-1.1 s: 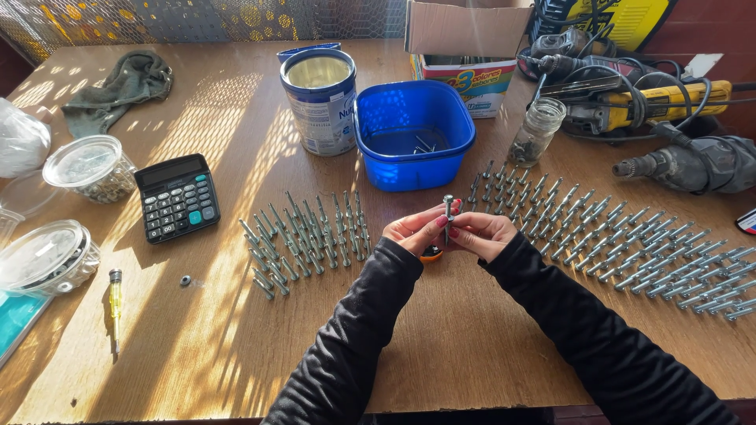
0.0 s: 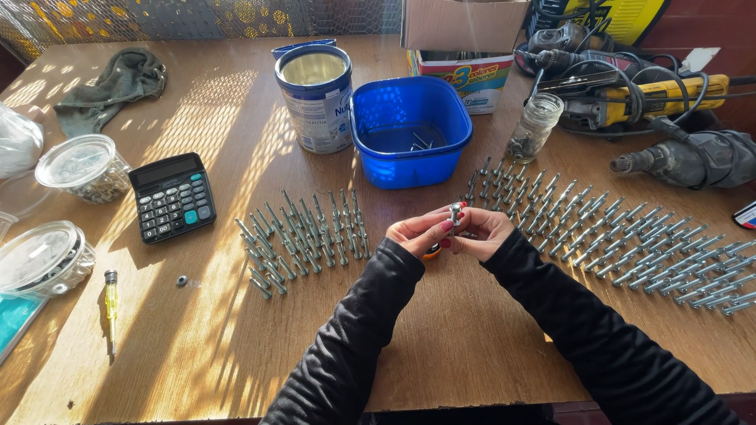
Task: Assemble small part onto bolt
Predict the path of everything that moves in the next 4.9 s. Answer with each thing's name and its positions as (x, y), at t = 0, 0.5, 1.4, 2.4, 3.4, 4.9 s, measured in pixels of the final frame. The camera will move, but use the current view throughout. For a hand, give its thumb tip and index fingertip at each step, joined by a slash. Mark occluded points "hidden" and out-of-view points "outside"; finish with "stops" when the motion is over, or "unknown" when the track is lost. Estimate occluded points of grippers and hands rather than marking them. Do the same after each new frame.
silver bolt with washer: (455, 217) (449, 216) (442, 218) (447, 222) (441, 219) (441, 225)
left hand: (456, 225)/(456, 211) (452, 221)/(450, 206) (459, 229)/(454, 214) (461, 232)/(456, 215) (455, 227)/(452, 214) (447, 212)/(448, 205)
right hand: (439, 243)/(448, 231) (442, 232)/(440, 225) (435, 241)/(441, 231) (434, 246)/(442, 230) (435, 240)/(434, 230) (437, 236)/(433, 225)

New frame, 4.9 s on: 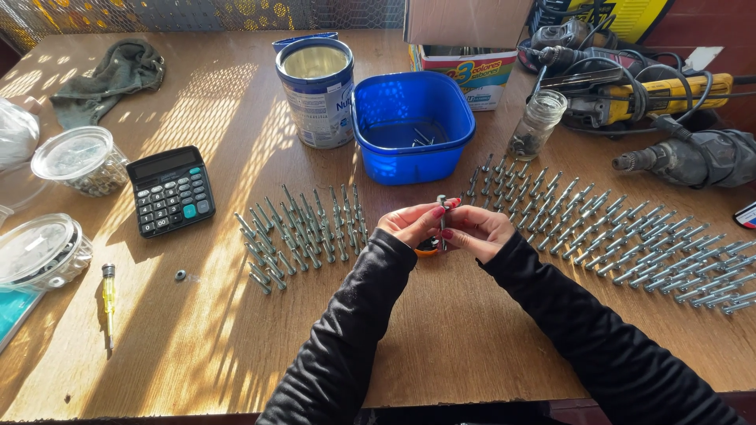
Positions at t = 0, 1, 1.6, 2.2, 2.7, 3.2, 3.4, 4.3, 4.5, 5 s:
silver bolt with washer: (443, 221) (445, 221) (444, 222) (442, 225) (441, 224) (439, 224) (441, 227) (437, 221) (434, 212) (449, 197)
left hand: (449, 208)/(450, 201) (444, 210)/(454, 201) (445, 208)/(456, 200) (444, 209)/(453, 201) (441, 206)/(450, 200) (437, 205)/(448, 201) (436, 207)/(448, 201) (437, 202)/(447, 194) (426, 194)/(432, 184) (433, 243)/(436, 237)
right hand: (438, 232)/(435, 220) (444, 230)/(440, 222) (441, 234)/(437, 218) (439, 234)/(436, 219) (438, 233)/(435, 219) (437, 230)/(431, 219) (437, 231)/(431, 222) (437, 229)/(433, 220) (436, 230)/(431, 220) (451, 214)/(450, 204)

